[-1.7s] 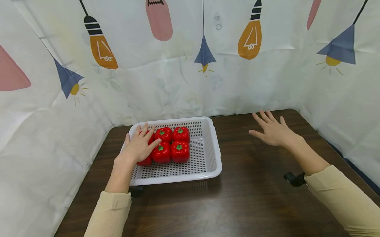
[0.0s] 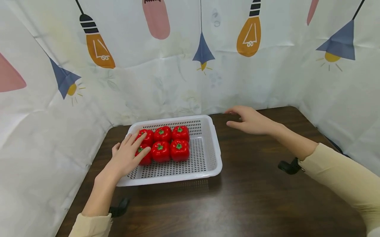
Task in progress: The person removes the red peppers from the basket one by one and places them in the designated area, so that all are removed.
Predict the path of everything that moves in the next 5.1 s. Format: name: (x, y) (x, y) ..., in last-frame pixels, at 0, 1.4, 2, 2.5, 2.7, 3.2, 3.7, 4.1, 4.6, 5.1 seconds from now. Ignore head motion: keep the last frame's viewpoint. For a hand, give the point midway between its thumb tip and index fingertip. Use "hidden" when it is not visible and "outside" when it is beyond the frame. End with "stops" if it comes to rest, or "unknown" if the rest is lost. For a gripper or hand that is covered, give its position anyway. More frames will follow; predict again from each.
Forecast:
left hand: (141, 142) (124, 163) (121, 169) stops
right hand: (221, 119) (181, 140) (170, 148) (168, 150) (168, 150) (168, 152) (169, 155) (170, 156) (171, 155) (173, 153)

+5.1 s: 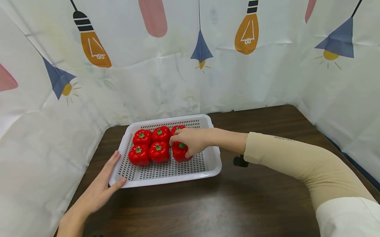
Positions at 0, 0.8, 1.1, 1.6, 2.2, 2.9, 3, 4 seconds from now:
red bell pepper: (182, 151) (193, 143) (199, 139) (211, 127) (223, 120) (229, 121) (230, 122) (228, 130)
right hand: (172, 154) (185, 146) (190, 141) (203, 130) (216, 122) (223, 122) (223, 123) (223, 129)

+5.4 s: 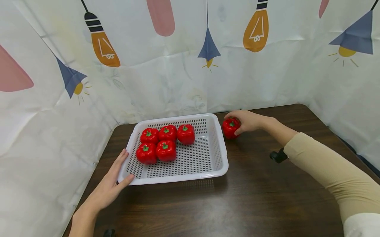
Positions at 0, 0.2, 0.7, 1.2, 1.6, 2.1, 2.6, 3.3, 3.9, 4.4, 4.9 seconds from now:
right hand: (225, 127) (226, 126) (222, 120) (210, 117) (199, 120) (188, 125) (176, 132) (174, 136) (175, 137) stops

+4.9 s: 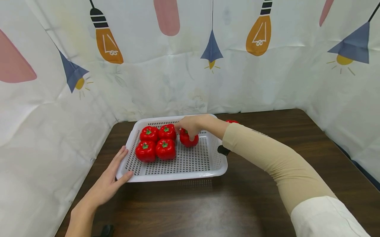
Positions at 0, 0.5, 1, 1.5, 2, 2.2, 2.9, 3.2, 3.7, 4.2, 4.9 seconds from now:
red bell pepper: (189, 138) (191, 139) (196, 136) (203, 129) (215, 121) (222, 119) (244, 115) (250, 115) (253, 122) (253, 127) (250, 129)
right hand: (177, 138) (180, 141) (186, 138) (195, 130) (208, 122) (215, 119) (238, 115) (243, 116) (247, 122) (247, 127) (243, 129)

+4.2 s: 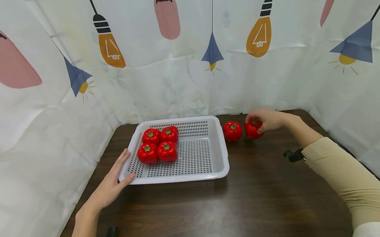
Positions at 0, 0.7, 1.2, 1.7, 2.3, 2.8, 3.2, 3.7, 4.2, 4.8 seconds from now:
right hand: (249, 128) (244, 130) (242, 125) (224, 118) (186, 132) (167, 145) (160, 151) (159, 154) (161, 158) (165, 159)

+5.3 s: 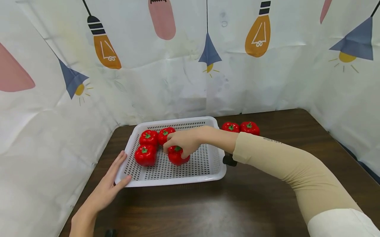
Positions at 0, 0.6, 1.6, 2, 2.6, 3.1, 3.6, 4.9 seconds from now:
red bell pepper: (178, 155) (194, 146) (233, 127) (253, 118) (271, 121) (274, 125) (271, 130) (268, 130)
right hand: (169, 159) (186, 149) (229, 129) (250, 119) (268, 120) (270, 124) (267, 129) (253, 115)

